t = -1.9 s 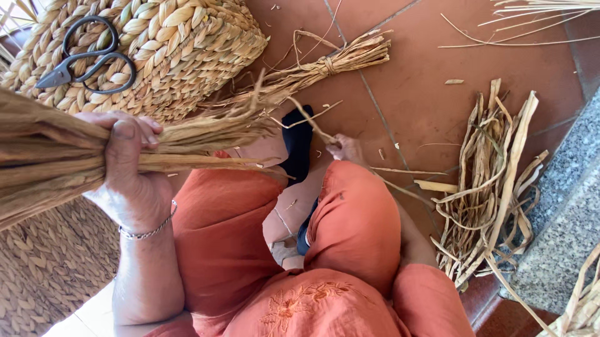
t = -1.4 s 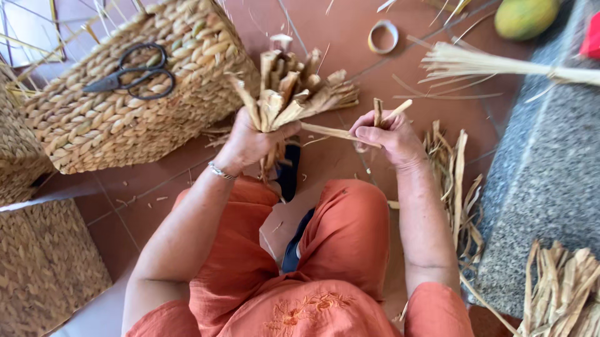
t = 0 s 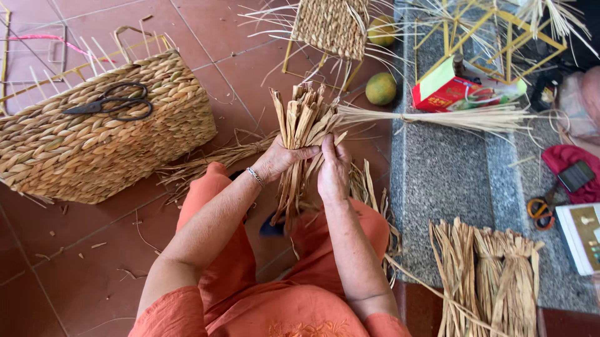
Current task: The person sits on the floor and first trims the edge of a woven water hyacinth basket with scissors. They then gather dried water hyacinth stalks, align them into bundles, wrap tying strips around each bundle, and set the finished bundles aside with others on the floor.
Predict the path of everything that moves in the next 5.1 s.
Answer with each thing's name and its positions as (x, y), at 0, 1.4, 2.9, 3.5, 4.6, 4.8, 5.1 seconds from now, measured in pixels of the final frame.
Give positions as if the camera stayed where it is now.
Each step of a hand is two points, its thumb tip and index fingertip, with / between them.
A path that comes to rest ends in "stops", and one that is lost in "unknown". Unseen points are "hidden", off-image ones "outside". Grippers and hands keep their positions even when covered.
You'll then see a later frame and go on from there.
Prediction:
large bundle of dried water hyacinth stalks: (298, 145) (250, 127) (286, 163) (303, 167) (241, 133) stops
wide pale dried stalk: hidden hidden hidden hidden (493, 307) outside (469, 318)
left hand: (316, 151)/(318, 138) (266, 116)/(265, 109) (296, 171)/(295, 166) (315, 176)/(321, 166) (236, 116)/(234, 125) (244, 117)/(240, 125) (242, 117)/(240, 122)
right hand: (330, 136)/(320, 132) (246, 196)/(253, 182) (348, 271)/(348, 272) (324, 196)/(327, 188) outside outside outside

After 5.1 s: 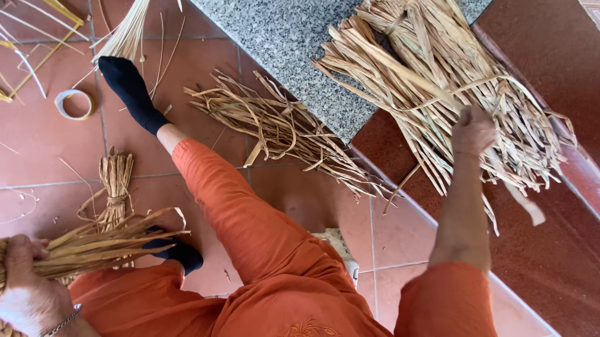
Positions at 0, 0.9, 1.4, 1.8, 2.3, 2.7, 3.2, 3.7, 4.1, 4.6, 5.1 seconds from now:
large bundle of dried water hyacinth stalks: (66, 255) (73, 252) (64, 258) (68, 257) (60, 268) (57, 267) (72, 260) (117, 221) (110, 232) (55, 279) (60, 275)
wide pale dried stalk: (427, 86) (399, 80) (402, 62) (398, 50) hidden hidden hidden hidden hidden hidden hidden
short pale dried stalk: hidden hidden hidden hidden hidden hidden (258, 101) (150, 163) hidden hidden hidden
left hand: (28, 253)/(35, 259) (33, 245)/(42, 258) (31, 252)/(31, 257) (41, 244)/(24, 235) (36, 260)/(15, 257) (68, 247)/(59, 253) (103, 236)/(102, 239) (126, 203)/(129, 191) (123, 217)/(121, 211) (94, 248)/(81, 245) (96, 246)/(83, 245)
right hand: (469, 104)/(464, 107) (424, 110)/(429, 109) (423, 101)/(432, 99) (397, 85)/(398, 67) (376, 68)/(388, 48) (267, 134)/(264, 123) (261, 104)/(256, 89) (178, 186)/(173, 184) (166, 216)/(158, 210) (252, 138)/(247, 127) (266, 121)/(267, 114)

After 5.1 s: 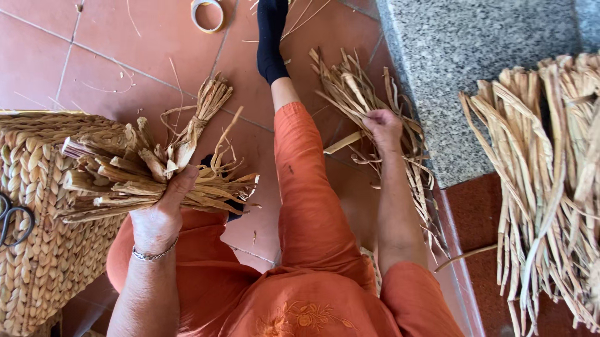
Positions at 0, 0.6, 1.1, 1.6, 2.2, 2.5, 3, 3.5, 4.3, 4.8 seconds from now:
large bundle of dried water hyacinth stalks: (155, 181) (190, 156) (232, 154) (228, 148) (221, 154) (209, 155) (223, 153) (236, 157) (231, 157) (240, 153)
long bent dried stalk: (366, 108) (410, 82) (334, 89) (341, 92) (301, 121) (393, 100) (369, 122) (342, 161) (354, 140) (323, 138)
left hand: (192, 170)/(183, 163) (215, 147)/(202, 140) (255, 146)/(249, 124) (248, 138)/(242, 127) (234, 137)/(240, 125) (230, 145)/(222, 135) (242, 145)/(243, 132) (248, 143)/(249, 123) (251, 151)/(246, 143) (258, 146)/(252, 125)
right hand: (363, 118)/(367, 112) (389, 112)/(396, 101) (327, 125)/(330, 116) (327, 124)/(324, 119) (305, 152)/(301, 148) (388, 102)/(374, 96) (349, 131)/(342, 121) (307, 168)/(292, 168) (400, 129)/(399, 119) (327, 140)/(329, 134)

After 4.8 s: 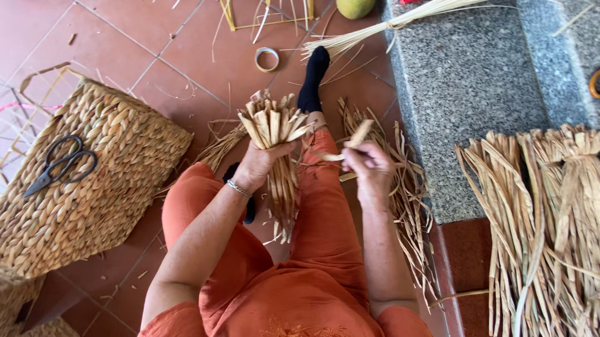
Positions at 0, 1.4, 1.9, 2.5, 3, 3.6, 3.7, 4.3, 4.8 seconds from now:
large bundle of dried water hyacinth stalks: (277, 150) (202, 132) (257, 148) (258, 144) (264, 149) (265, 153) (265, 151) (272, 161) (241, 145)
long bent dried stalk: (345, 150) (320, 132) (299, 127) (279, 155) (287, 141) (286, 136) (285, 132) (301, 139) (383, 167)
left hand: (292, 147)/(291, 130) (220, 125)/(200, 107) (267, 133)/(277, 122) (274, 133)/(274, 134) (276, 138)/(279, 131) (279, 144)/(282, 132) (277, 143)/(279, 131) (286, 155)/(292, 147) (256, 136)/(255, 133)
right hand: (348, 152)/(351, 147) (349, 144)/(349, 145) (304, 182)/(304, 180) (276, 186)/(285, 171) (292, 156)/(292, 155) (286, 154)/(287, 151) (284, 153)/(291, 149) (298, 147)/(294, 143) (430, 134)/(418, 136)

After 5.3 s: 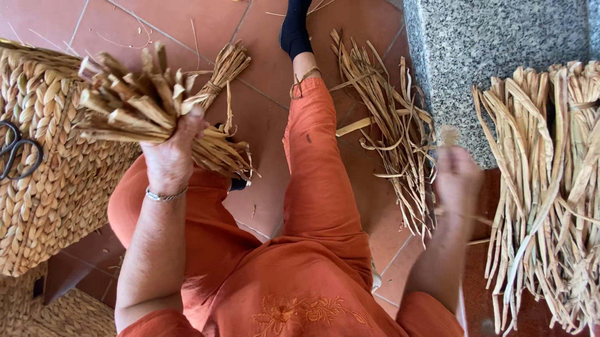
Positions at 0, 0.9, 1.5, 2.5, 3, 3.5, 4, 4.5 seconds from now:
large bundle of dried water hyacinth stalks: (164, 122) (175, 141) (197, 136) (177, 134) (184, 136) (213, 125) (256, 123) (249, 119)
small handful of dried stalks: hidden hidden hidden (371, 91) (394, 85) (416, 112) (349, 103) (306, 100)
left hand: (197, 110)/(183, 104) (214, 143)/(204, 132) (219, 125)/(223, 128) (203, 127)/(198, 117) (211, 128)/(207, 120) (238, 117)/(232, 108) (279, 112)/(277, 107) (274, 109)/(266, 97)
right hand: (443, 155)/(438, 158) (312, 70)/(314, 66) (250, 138)/(252, 128) (360, 107)/(364, 92) (386, 98)/(388, 97) (407, 117)/(407, 118) (347, 116)/(342, 112) (302, 122)/(302, 116)

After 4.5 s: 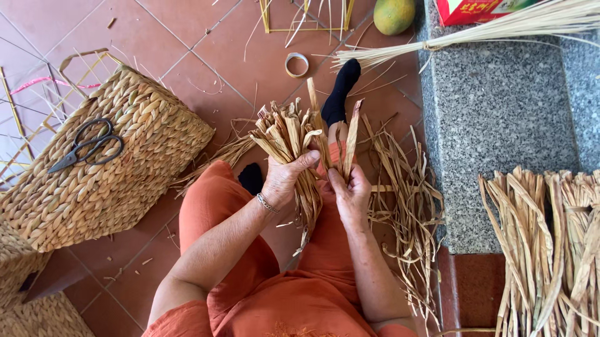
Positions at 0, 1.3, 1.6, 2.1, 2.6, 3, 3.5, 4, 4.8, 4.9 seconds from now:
large bundle of dried water hyacinth stalks: (293, 157) (292, 160) (292, 165) (288, 165) (280, 168) (279, 171) (281, 164) (276, 168) (284, 177) (283, 179)
small handful of dried stalks: (339, 154) (327, 145) (324, 149) (333, 173) (338, 160) (318, 151) (307, 139) (305, 160) hidden hidden
left hand: (315, 154)/(311, 144) (311, 159)/(308, 149) (312, 159)/(308, 144) (300, 159)/(298, 141) (294, 164)/(290, 144) (292, 172)/(290, 151) (293, 158)/(288, 139) (292, 163)/(287, 142) (295, 179)/(297, 157) (296, 181)/(298, 158)
right hand: (333, 171)/(333, 167) (319, 166)/(323, 148) (319, 164)/(321, 156) (332, 188)/(330, 179) (330, 178)/(327, 171) (313, 171)/(312, 163) (313, 162)/(311, 157) (308, 179)/(312, 171) (305, 179)/(313, 176) (305, 178)/(312, 176)

